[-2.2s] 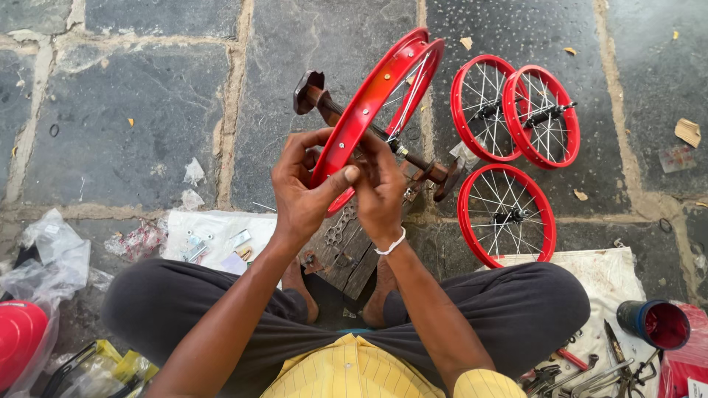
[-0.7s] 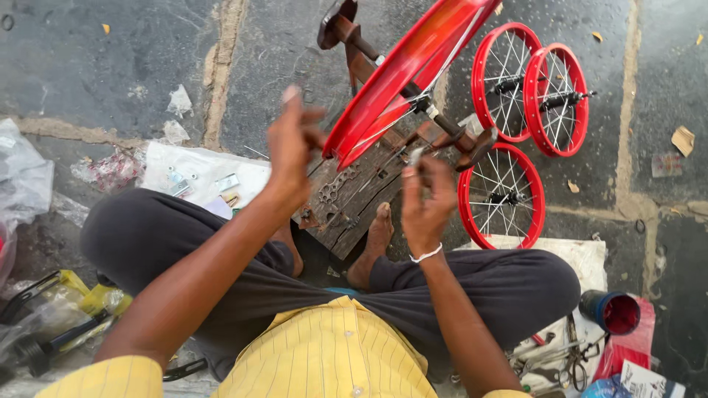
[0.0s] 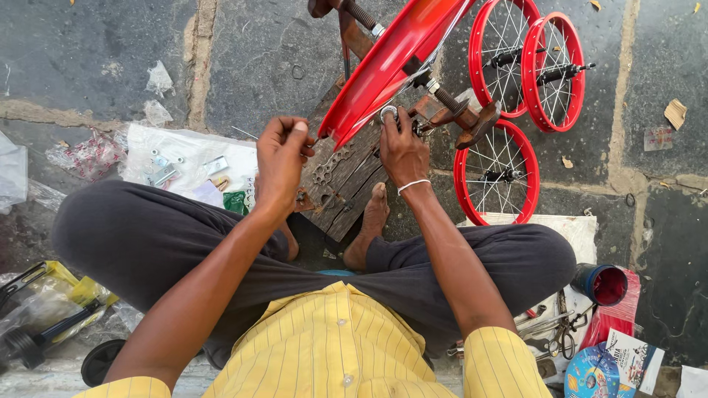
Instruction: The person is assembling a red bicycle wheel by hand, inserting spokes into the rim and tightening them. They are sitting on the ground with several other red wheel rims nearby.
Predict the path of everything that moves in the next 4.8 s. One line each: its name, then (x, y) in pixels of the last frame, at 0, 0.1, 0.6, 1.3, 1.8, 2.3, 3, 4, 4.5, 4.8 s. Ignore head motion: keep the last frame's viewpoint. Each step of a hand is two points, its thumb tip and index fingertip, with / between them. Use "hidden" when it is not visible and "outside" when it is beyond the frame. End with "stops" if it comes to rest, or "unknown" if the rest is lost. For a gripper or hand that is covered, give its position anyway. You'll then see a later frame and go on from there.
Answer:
large red spoked bicycle wheel: (393, 64) (393, 64) (395, 63) (406, 54) (401, 31) (406, 38) (407, 43) (403, 37) (413, 23) (406, 19)
small round metal spoke wrench: (388, 114) (388, 115) (390, 115) (398, 109) (396, 96) (394, 82) hidden hidden (409, 63) (405, 64)
left hand: (302, 127)/(307, 127) (314, 139)/(314, 129) (349, 152)/(332, 132) (363, 132)/(350, 87) (379, 102)/(353, 59) (395, 92)/(375, 49) (398, 94)/(389, 49) (397, 92)/(381, 35) (406, 67)/(378, 19) (405, 70)/(392, 25)
right hand: (383, 124)/(389, 108) (384, 123)/(389, 108) (384, 125)/(391, 110) (391, 130)/(410, 107) (381, 82)/(375, 40) (371, 65)/(403, 50) (382, 81)/(395, 59) (397, 71)/(391, 44) (380, 41)/(408, 44) (386, 56)/(399, 33)

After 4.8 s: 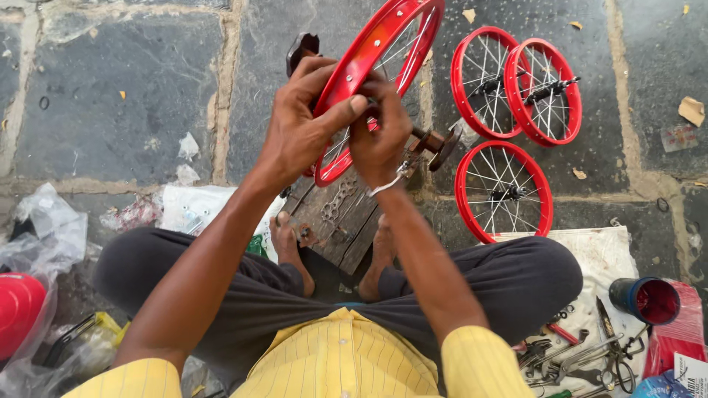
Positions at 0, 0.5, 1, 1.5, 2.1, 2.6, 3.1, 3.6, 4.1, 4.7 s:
large red spoked bicycle wheel: (378, 75) (384, 76) (378, 86) (384, 89) (384, 82) (379, 84) (371, 74) (405, 105) (406, 120) (406, 120)
small round metal spoke wrench: (371, 108) (367, 108) (364, 108) (368, 120) hidden hidden (385, 81) (417, 219) (379, 217) (351, 202)
left hand: (362, 111)/(354, 81) (372, 89)/(364, 60) (352, 142)/(332, 86) (359, 132)/(334, 99) (368, 120)/(360, 83) (366, 109)/(350, 75) (371, 88)/(349, 39) (373, 117)/(367, 102) (382, 117)/(369, 123) (381, 119)/(364, 130)
right hand: (354, 104)/(362, 85) (364, 81)/(377, 71) (358, 125)/(367, 104) (339, 111)/(351, 90) (351, 106)/(359, 96) (355, 113)/(359, 95) (383, 103)/(386, 95) (414, 224)/(413, 222) (377, 225)/(375, 223) (331, 198)/(352, 204)

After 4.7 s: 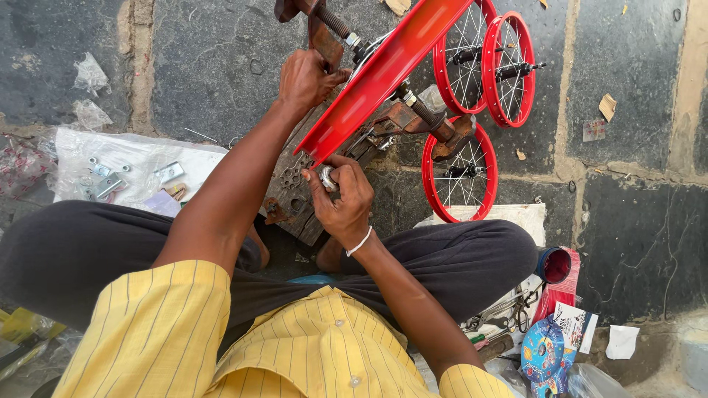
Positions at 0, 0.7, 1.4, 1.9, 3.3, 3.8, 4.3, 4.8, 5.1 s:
large red spoked bicycle wheel: (379, 75) (369, 71) (349, 106) (359, 103) (361, 83) (360, 78) (346, 88) stops
small round metal spoke wrench: (329, 178) (374, 149) (366, 94) (383, 95) (381, 79) (393, 88) (356, 149) (359, 109) (359, 108)
left hand: (353, 70)/(331, 80) (283, 131)/(294, 145) (349, 93)/(342, 92) (357, 91)/(352, 93) (368, 75)/(356, 77) (374, 72)/(363, 65) (305, 69)/(333, 77) (248, 103)/(266, 119) (295, 149)/(293, 135)
right hand: (305, 173)/(330, 181) (363, 164)/(378, 148) (354, 94)/(369, 80) (364, 112)/(385, 103) (373, 121)/(372, 59) (373, 86)/(402, 77) (354, 159)/(357, 141) (362, 123)/(363, 110) (365, 123)/(364, 110)

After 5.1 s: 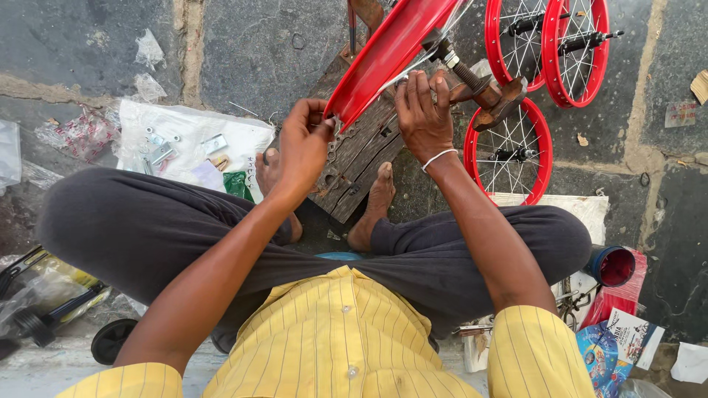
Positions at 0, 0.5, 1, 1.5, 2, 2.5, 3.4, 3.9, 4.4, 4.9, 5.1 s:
large red spoked bicycle wheel: (389, 57) (395, 56) (399, 46) (407, 2) (405, 13) (394, 17) (411, 17) (407, 44) (395, 65) stops
small round metal spoke wrench: (402, 82) (404, 82) (390, 100) (395, 41) (393, 43) (386, 51) (410, 47) (425, 76) (401, 89) stops
left hand: (332, 120)/(332, 106) (360, 127)/(341, 110) (372, 131)/(357, 74) (394, 69)/(377, 1) (381, 89)/(356, 20) (376, 77)/(348, 27) (409, 64)/(386, 4) (400, 53)/(389, 0) (260, 77)/(294, 84) (329, 130)/(324, 107) (356, 138)/(338, 106)
right hand: (408, 98)/(408, 84) (407, 95)/(406, 85) (381, 123)/(403, 94) (398, 59)/(403, 38) (386, 47)/(401, 23) (376, 76)/(388, 6) (378, 34)/(409, 19) (405, 88)/(422, 76) (406, 104)/(407, 92) stops

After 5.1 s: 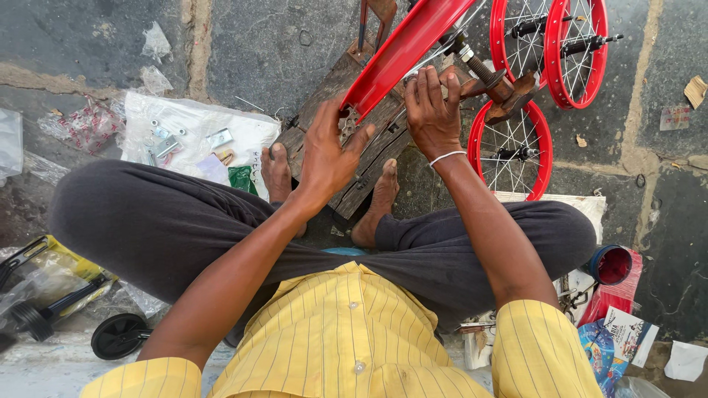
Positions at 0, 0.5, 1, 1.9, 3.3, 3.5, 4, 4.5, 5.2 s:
large red spoked bicycle wheel: (407, 53) (408, 49) (427, 53) outside outside (440, 16) (417, 47) (418, 51) (422, 53)
small round metal spoke wrench: (410, 78) (411, 77) (408, 108) (422, 15) hidden hidden (394, 107) hidden hidden
left hand: (367, 127)/(350, 94) (372, 122)/(355, 98) (350, 101)/(332, 59) (419, 61)/outside (430, 68)/(418, 6) (457, 53)/outside (256, 66)/(291, 78) (300, 92)/(320, 106) (352, 140)/(339, 106)
right hand: (416, 93)/(415, 82) (416, 93)/(415, 83) (397, 121)/(407, 112) (410, 30)/(432, 13) (403, 47)/(433, 10) (412, 42)/(434, 10) (400, 121)/(400, 104) (407, 104)/(403, 91) (412, 102)/(409, 90)

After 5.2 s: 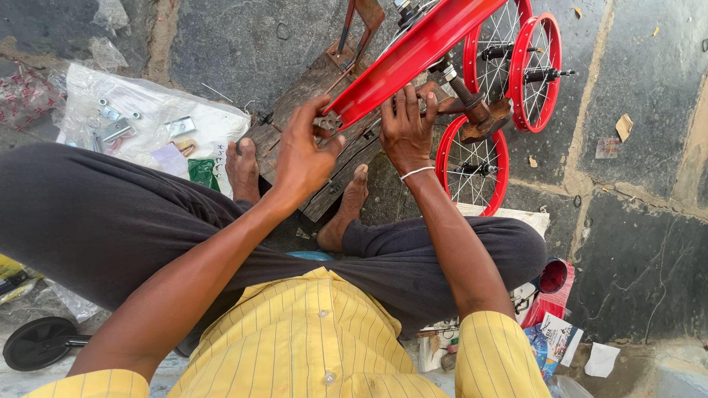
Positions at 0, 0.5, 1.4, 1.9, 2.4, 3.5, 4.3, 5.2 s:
large red spoked bicycle wheel: (409, 60) (405, 60) (384, 59) (402, 28) (417, 10) (410, 22) (422, 20) (419, 27)
small round metal spoke wrench: hidden hidden (379, 89) (389, 78) (400, 48) hidden hidden hidden
left hand: (338, 139)/(327, 102) (360, 119)/(341, 95) (346, 124)/(326, 102) (371, 110)/(361, 41) (405, 77)/(391, 21) (417, 83)/outside (416, 85)/(389, 20) (482, 33)/outside
right hand: (394, 105)/(392, 94) (389, 109)/(388, 96) (380, 104)/(380, 91) (378, 101)/(405, 72) (389, 68)/outside (396, 61)/(417, 23) (417, 48)/(406, 18) (467, 24)/outside

